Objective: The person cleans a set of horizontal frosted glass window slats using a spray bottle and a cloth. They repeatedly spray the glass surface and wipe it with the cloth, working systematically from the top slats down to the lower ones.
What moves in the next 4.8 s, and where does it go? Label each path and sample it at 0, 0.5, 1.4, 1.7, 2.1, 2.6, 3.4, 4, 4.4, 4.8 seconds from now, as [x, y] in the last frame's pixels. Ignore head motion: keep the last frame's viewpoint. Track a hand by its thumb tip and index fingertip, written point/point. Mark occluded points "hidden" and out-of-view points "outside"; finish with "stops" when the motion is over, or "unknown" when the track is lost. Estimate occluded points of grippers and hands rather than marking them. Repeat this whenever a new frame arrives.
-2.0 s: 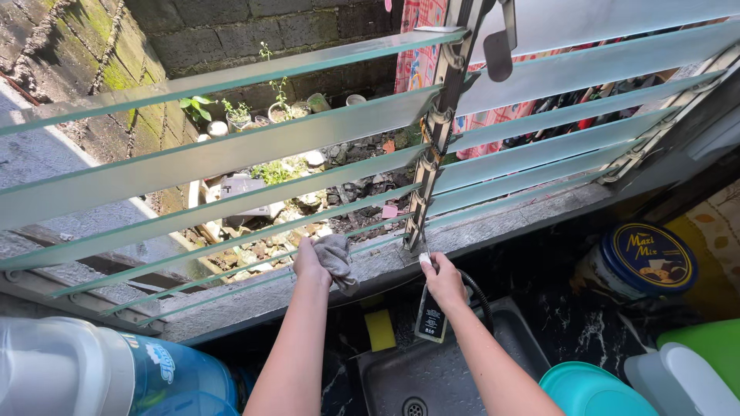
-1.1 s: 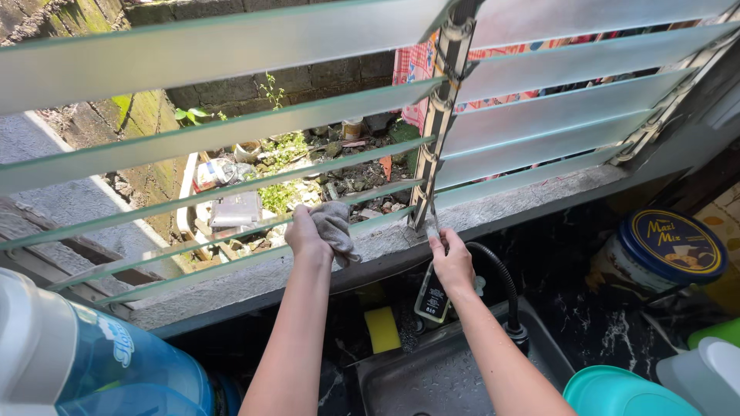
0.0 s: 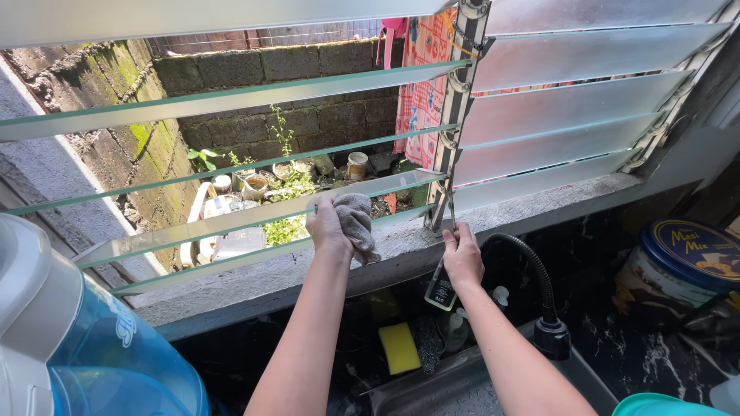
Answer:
grey cloth: [356, 225] [352, 251] [339, 266] [336, 268] [337, 263] [331, 277] [224, 250] [166, 260] [158, 258] [195, 277]
clear spray bottle with black label: [444, 283] [441, 281] [455, 265] [465, 266] [437, 270] [410, 259] [364, 279] [295, 290] [290, 295] [321, 292]
left hand: [329, 195]/[329, 194] [326, 209]/[334, 220] [318, 237]/[323, 239] [315, 240]/[320, 240] [319, 237]/[311, 231] [315, 234]/[325, 239] [218, 239]/[187, 246] [183, 250]/[149, 250] [180, 252]/[132, 252] [159, 244]/[131, 253]
right hand: [447, 231]/[453, 230] [442, 229]/[449, 227] [438, 223]/[453, 213] [437, 228]/[459, 204] [433, 231]/[456, 218] [402, 222]/[410, 214] [336, 255]/[345, 230] [263, 268]/[271, 244] [258, 272]/[266, 251] [289, 266]/[297, 242]

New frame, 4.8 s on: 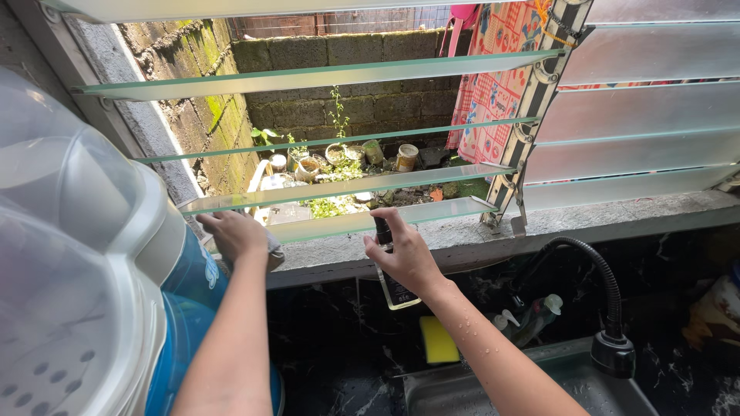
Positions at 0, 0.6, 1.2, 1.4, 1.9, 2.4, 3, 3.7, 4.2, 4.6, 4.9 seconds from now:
grey cloth: [268, 246] [293, 229] [373, 230] [338, 236] [220, 256] [276, 250] [380, 236] [374, 231] [452, 213] [449, 208] [406, 230]
clear spray bottle with black label: [394, 270] [438, 274] [454, 256] [454, 256] [455, 254] [479, 256] [498, 239] [538, 236] [542, 233] [527, 228] [534, 228]
left hand: [240, 212]/[217, 217] [296, 219]/[274, 207] [375, 219]/[360, 212] [338, 225]/[326, 216] [244, 219]/[236, 227] [316, 227]/[319, 216] [430, 218]/[415, 209] [377, 211]/[365, 215] [479, 204]/[478, 198] [451, 209]/[449, 201] [418, 209]/[421, 207]
right hand: [365, 241]/[374, 219] [409, 246]/[419, 218] [433, 226]/[436, 200] [436, 224]/[452, 199] [439, 219]/[448, 200] [462, 220]/[471, 201] [481, 207]/[494, 187] [536, 199]/[541, 182] [541, 195]/[544, 179] [526, 190]/[529, 176] [536, 190]/[541, 176]

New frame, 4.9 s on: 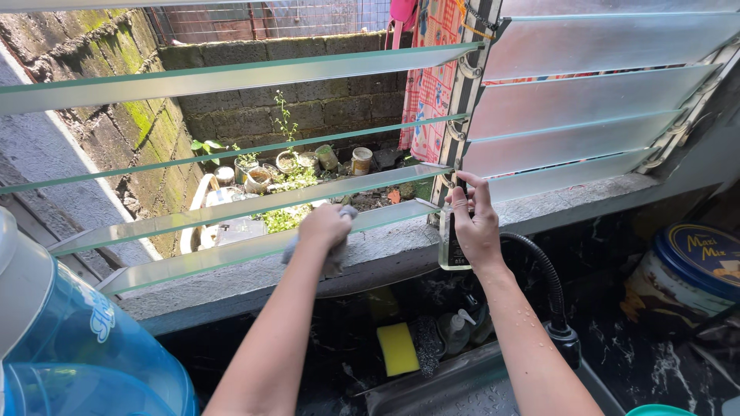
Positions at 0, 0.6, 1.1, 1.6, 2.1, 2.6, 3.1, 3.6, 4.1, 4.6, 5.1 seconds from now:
grey cloth: [333, 240] [389, 225] [399, 220] [421, 204] [400, 210] [285, 247] [177, 266] [268, 240] [382, 216] [365, 226] [280, 263]
clear spray bottle with black label: [454, 232] [480, 239] [482, 241] [478, 239] [474, 240] [445, 249] [428, 251] [443, 243] [470, 240] [481, 240] [462, 244]
left hand: [343, 217]/[349, 214] [412, 196]/[410, 195] [427, 201]/[424, 198] [435, 216]/[445, 205] [405, 227]/[426, 211] [289, 228]/[283, 222] [168, 236]/[153, 238] [273, 215]/[274, 225] [413, 199]/[410, 194] [403, 209]/[395, 203] [277, 246]/[270, 233]
right hand: [454, 191]/[458, 176] [481, 198]/[485, 185] [473, 204]/[476, 188] [468, 199]/[471, 185] [467, 200]/[470, 186] [434, 208]/[436, 193] [415, 213]/[417, 197] [432, 205]/[433, 190] [461, 199]/[462, 183] [472, 199]/[474, 183] [452, 203]/[451, 186]

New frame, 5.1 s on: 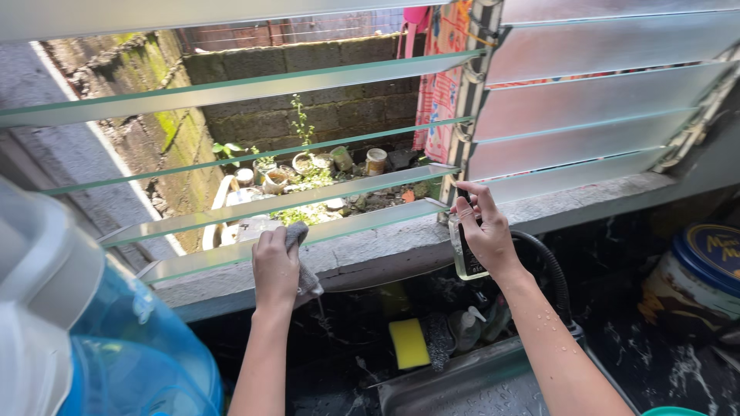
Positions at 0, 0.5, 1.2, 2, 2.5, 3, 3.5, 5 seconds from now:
grey cloth: [298, 259] [160, 255] [161, 266] [249, 236] [282, 222] [349, 211] [224, 223] [197, 221]
clear spray bottle with black label: [467, 242] [328, 256] [238, 266] [369, 245] [449, 244] [443, 247] [418, 270] [419, 286]
left hand: [296, 243]/[289, 232] [134, 237]/[123, 223] [149, 260]/[121, 243] [239, 216]/[222, 195] [279, 196]/[267, 188] [362, 198]/[337, 183] [216, 198]/[164, 186] [251, 200]/[242, 207]
right hand: [457, 203]/[456, 187] [295, 222]/[293, 200] [195, 232]/[202, 218] [346, 199]/[354, 189] [444, 196]/[455, 184] [430, 206]/[440, 190] [402, 227]/[408, 211] [402, 238]/[404, 219]

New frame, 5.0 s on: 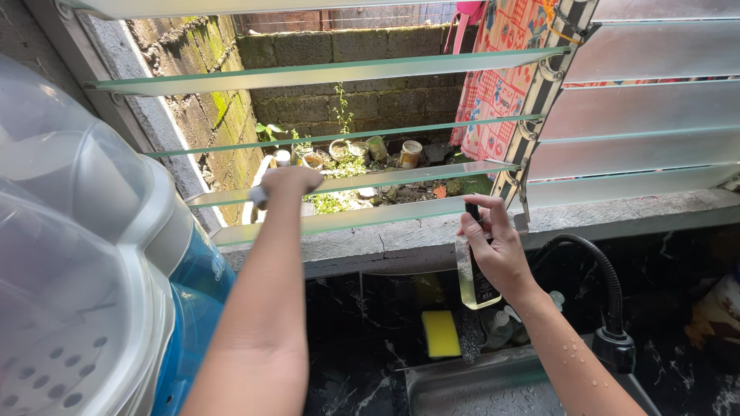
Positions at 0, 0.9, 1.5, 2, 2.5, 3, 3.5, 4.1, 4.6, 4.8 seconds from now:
grey cloth: [261, 193] [312, 188] [458, 166] [478, 158] [442, 166] [318, 180] [449, 161] [470, 162] [411, 177] [400, 173]
clear spray bottle with black label: [475, 265] [518, 267] [530, 267] [534, 270] [530, 275] [528, 276] [538, 274] [544, 274] stops
left hand: [311, 178]/[300, 185] [361, 175]/[341, 177] [500, 165]/[490, 162] [503, 168]/[503, 169] [459, 176]/[452, 178] [334, 186]/[326, 183] [473, 174]/[475, 169] [491, 163]/[483, 159] [420, 180]/[417, 173] [407, 175]/[392, 161]
right hand: [462, 219]/[465, 202] [514, 224]/[517, 206] [529, 223]/[532, 205] [530, 226]/[534, 209] [524, 231]/[528, 214] [524, 230]/[527, 212] [535, 228]/[536, 208] [541, 229]/[542, 211] [537, 232]/[538, 215] [535, 233]/[536, 216]

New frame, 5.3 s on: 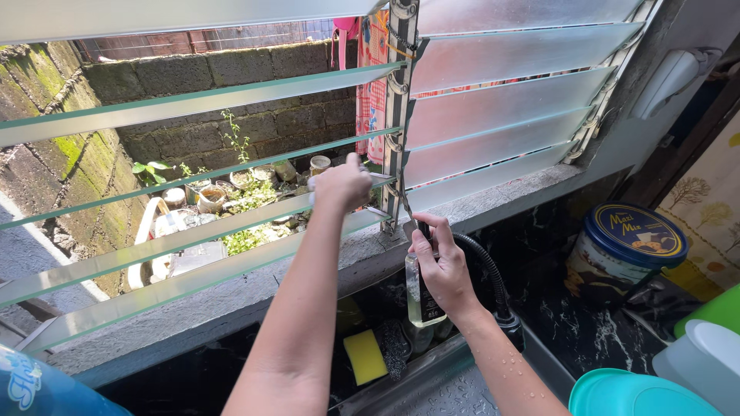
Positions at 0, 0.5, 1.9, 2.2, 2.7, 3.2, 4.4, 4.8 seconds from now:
grey cloth: [330, 185] [339, 183] [186, 233] [120, 261] [82, 244] [151, 225] [332, 171] outside
clear spray bottle with black label: [424, 283] [427, 281] [390, 286] [381, 288] [384, 288] [349, 272] [403, 259] [361, 265]
left hand: [359, 183]/[352, 162] [382, 174]/[376, 178] [186, 248]/[185, 231] [122, 237]/[101, 242] [117, 231]/[53, 239] [185, 219]/[176, 234] [330, 184]/[333, 167] outside
right hand: [415, 235]/[414, 218] [418, 236]/[417, 217] [377, 242]/[377, 225] [369, 245]/[368, 227] [372, 243]/[370, 226] [337, 228]/[338, 208] [403, 211]/[404, 194] [358, 215]/[357, 195]

